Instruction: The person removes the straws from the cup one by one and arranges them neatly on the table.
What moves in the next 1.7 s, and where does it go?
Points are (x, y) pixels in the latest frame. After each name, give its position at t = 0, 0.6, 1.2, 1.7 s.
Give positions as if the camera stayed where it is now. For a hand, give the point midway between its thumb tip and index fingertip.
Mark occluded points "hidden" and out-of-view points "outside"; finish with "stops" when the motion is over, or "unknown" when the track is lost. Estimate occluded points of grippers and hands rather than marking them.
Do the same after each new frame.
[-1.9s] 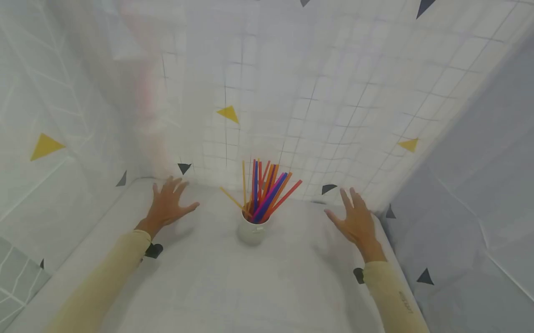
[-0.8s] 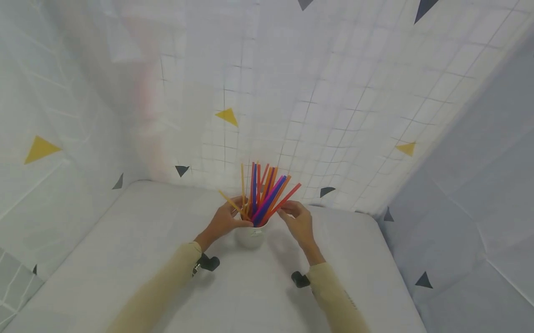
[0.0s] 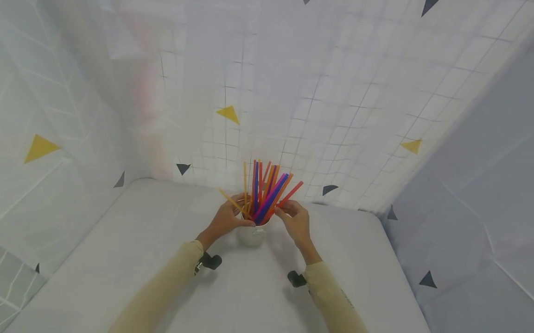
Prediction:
red straw: (279, 205) (280, 203) (290, 191) (299, 190)
right hand: (283, 205) (283, 204) (297, 187) (308, 181)

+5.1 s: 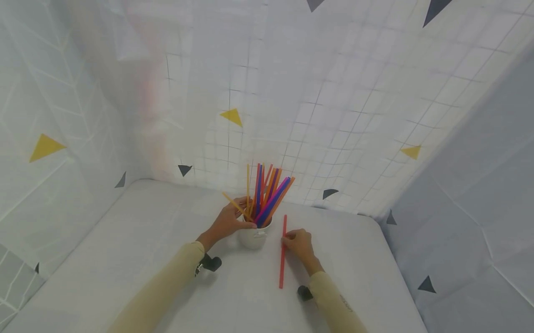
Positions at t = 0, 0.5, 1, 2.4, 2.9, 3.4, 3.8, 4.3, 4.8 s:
orange straw: (277, 203) (277, 203) (277, 203) (277, 204) (279, 203) (286, 197) (299, 190) (305, 197) (300, 220)
right hand: (289, 239) (294, 221) (289, 207) (280, 207) (281, 205) (290, 197) (304, 187) (312, 189) (307, 210)

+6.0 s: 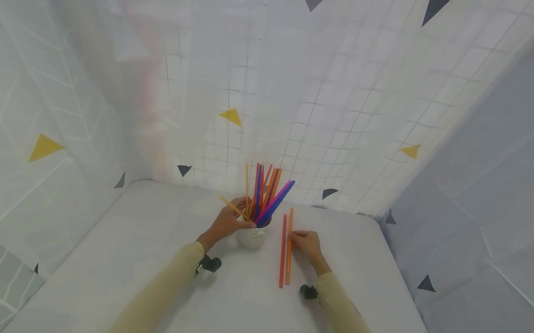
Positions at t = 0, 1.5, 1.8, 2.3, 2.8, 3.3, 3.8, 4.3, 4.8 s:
right hand: (296, 235) (293, 237) (292, 237) (294, 236) (298, 213) (287, 205) (281, 207) stops

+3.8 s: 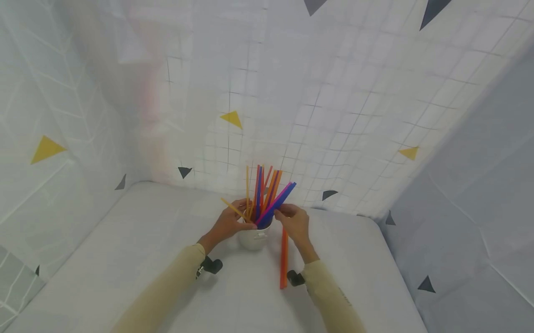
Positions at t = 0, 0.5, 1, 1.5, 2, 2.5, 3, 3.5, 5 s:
blue straw: (278, 205) (277, 205) (278, 205) (287, 199) (304, 191) (303, 207) (299, 225) (296, 238) (290, 250)
right hand: (282, 209) (281, 207) (282, 206) (294, 197) (313, 185) (313, 196) (307, 212) (303, 224) (297, 235)

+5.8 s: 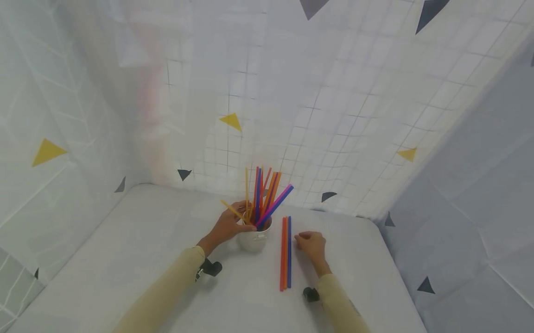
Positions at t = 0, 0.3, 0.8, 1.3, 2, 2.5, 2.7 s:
right hand: (302, 236) (304, 226) (294, 209) (281, 209) (276, 211) (278, 210) (280, 208)

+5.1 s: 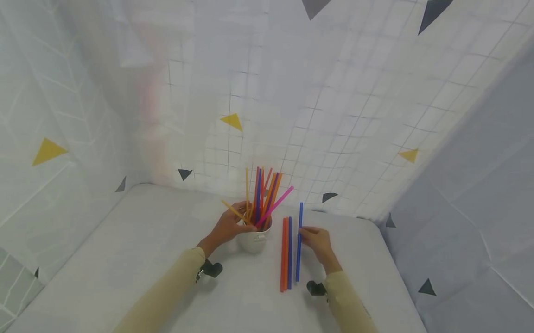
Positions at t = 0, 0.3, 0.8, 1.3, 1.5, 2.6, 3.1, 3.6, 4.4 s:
blue straw: (300, 241) (297, 247) (296, 250) (295, 251) stops
right hand: (306, 230) (304, 235) (302, 238) (300, 239) (300, 239) (303, 223) (288, 208) (279, 208) (279, 206)

